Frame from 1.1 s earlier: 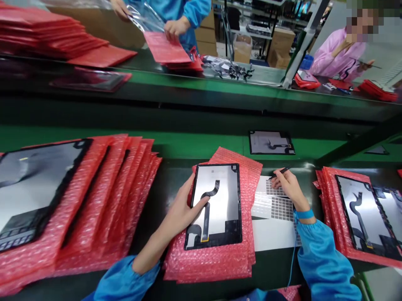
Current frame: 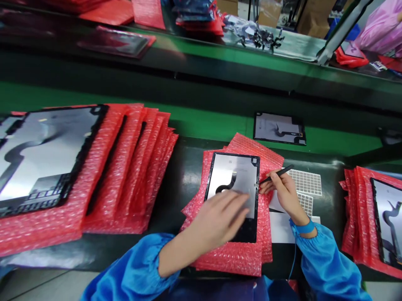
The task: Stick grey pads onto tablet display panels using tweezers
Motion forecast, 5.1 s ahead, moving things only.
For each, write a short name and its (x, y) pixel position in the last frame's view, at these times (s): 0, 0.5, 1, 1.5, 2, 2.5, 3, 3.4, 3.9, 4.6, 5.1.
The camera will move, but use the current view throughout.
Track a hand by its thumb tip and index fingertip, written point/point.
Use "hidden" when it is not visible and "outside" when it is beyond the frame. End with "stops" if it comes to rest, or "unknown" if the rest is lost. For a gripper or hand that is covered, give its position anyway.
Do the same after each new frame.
black tweezers: (276, 174) (276, 174) (275, 175) (323, 203) (339, 220) (336, 216) (336, 215) (336, 214) (339, 215) (237, 167) (231, 166)
left hand: (243, 206)/(247, 191) (256, 212)/(256, 192) (256, 211)/(256, 188) (256, 209)/(255, 185) (256, 204)/(252, 183) (255, 204)/(252, 183) (254, 205)/(254, 184) (255, 206)/(253, 185) (254, 213)/(256, 190) (241, 217)/(238, 192) (243, 217)/(233, 200)
right hand: (271, 173)/(267, 177) (269, 173)/(265, 177) (268, 174)/(264, 177) (317, 200)/(311, 200) (331, 218)/(325, 216) (327, 214)/(322, 212) (328, 213)/(323, 212) (328, 212)/(323, 211) (335, 213)/(330, 213) (223, 165)/(229, 170) (219, 163)/(223, 169)

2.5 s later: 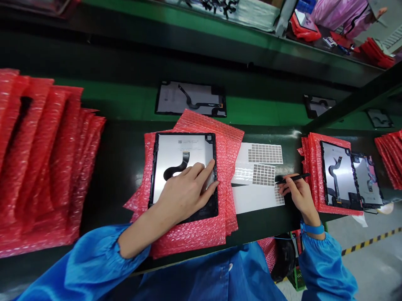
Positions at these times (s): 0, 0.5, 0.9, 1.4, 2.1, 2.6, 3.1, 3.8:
black tweezers: (294, 178) (294, 177) (294, 176) (297, 177) (179, 142) (177, 144) (180, 144) (200, 144)
left hand: (216, 181)/(213, 162) (215, 183)/(214, 162) (216, 183)/(214, 163) (212, 189)/(214, 167) (199, 196)/(195, 172) (203, 196)/(192, 182) (200, 198)/(190, 181) (183, 190)/(185, 176)
right hand: (286, 177)/(284, 178) (286, 176)/(285, 177) (286, 176)/(285, 177) (293, 176)/(290, 178) (158, 141)/(175, 149) (159, 142)/(172, 150) (162, 143)/(174, 150) (190, 138)/(199, 143)

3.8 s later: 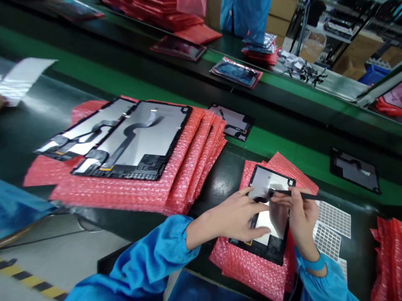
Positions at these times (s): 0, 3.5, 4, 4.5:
black tweezers: (295, 194) (351, 246) outside outside
tablet display panel with flex cable: (231, 122) hidden (330, 243) (345, 249)
tablet display panel with flex cable: (355, 170) (355, 170) (306, 155) (290, 140)
right hand: (294, 188)/(289, 190) (371, 257)/(342, 233) outside outside

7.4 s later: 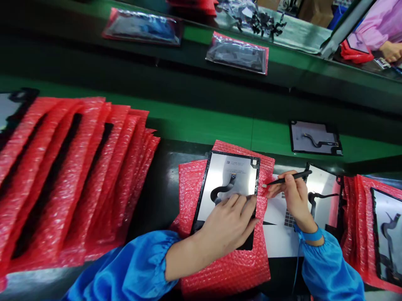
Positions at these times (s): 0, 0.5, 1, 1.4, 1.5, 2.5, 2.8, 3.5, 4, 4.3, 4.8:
black tweezers: (289, 177) (278, 180) (276, 180) (285, 178) (305, 184) (332, 239) (331, 239) (332, 238) (341, 241) (298, 215) (232, 170)
left hand: (256, 220)/(256, 200) (254, 216)/(255, 197) (254, 214)/(255, 196) (253, 213)/(253, 189) (253, 213)/(254, 188) outside/(285, 254) (279, 299)/(283, 255) (278, 297)/(285, 255) (281, 300)/(288, 256) (263, 273)/(255, 236) (240, 233)/(233, 197)
right hand: (288, 175)/(281, 178) (274, 178)/(268, 182) (273, 178)/(268, 182) (284, 176)/(276, 178) (304, 182)/(294, 183) (328, 234)/(319, 231) (325, 235)/(316, 231) (323, 235)/(317, 232) (337, 237)/(328, 237) (294, 208)/(287, 209) (219, 164)/(224, 170)

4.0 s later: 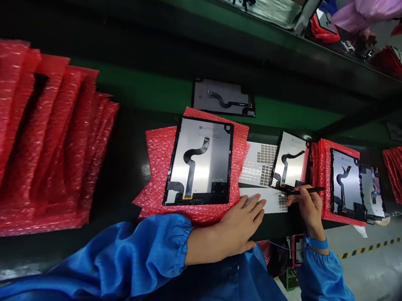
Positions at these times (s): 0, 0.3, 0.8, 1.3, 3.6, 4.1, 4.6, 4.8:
black tweezers: (306, 191) (264, 162) (202, 130) (202, 130) hidden (259, 160) (249, 163) (270, 158)
tablet display panel with flex cable: (200, 162) (200, 162) (200, 162) (200, 162) outside outside stops
tablet display panel with flex cable: (224, 98) (224, 98) (224, 98) (224, 98) (224, 98) (202, 81) (169, 56) (198, 80)
red bubble wrap bag: (202, 174) (202, 174) (202, 174) (202, 174) outside outside stops
left hand: (258, 245)/(264, 212) (237, 217)/(230, 191) (216, 192)/(210, 163) (217, 194)/(208, 167) outside unknown
right hand: (303, 188)/(297, 190) (260, 156)/(256, 161) (187, 123)/(196, 133) (189, 126)/(195, 135) unknown

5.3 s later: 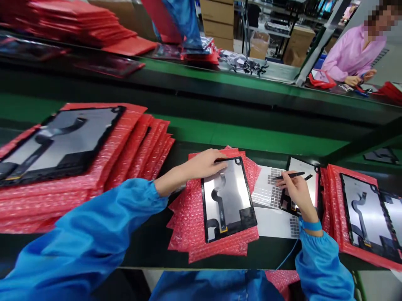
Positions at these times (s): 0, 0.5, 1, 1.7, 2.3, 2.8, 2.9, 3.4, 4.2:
black tweezers: (290, 176) (284, 169) (269, 169) (262, 173) (262, 173) (265, 172) (280, 172) (312, 219) (313, 212)
left hand: (229, 166)/(231, 165) (229, 169)/(235, 160) (245, 197)/(246, 191) (246, 203)/(247, 192) (246, 204)/(247, 192) (246, 204)/(247, 186) (246, 204)/(246, 186) (244, 206)/(244, 189) (229, 212)/(232, 197)
right hand: (283, 172)/(281, 175) (278, 166)/(278, 170) (265, 167)/(263, 173) (257, 171)/(257, 177) (257, 171)/(256, 177) (262, 168)/(260, 174) (276, 170)/(274, 174) (306, 214)/(303, 217) (309, 208)/(307, 213)

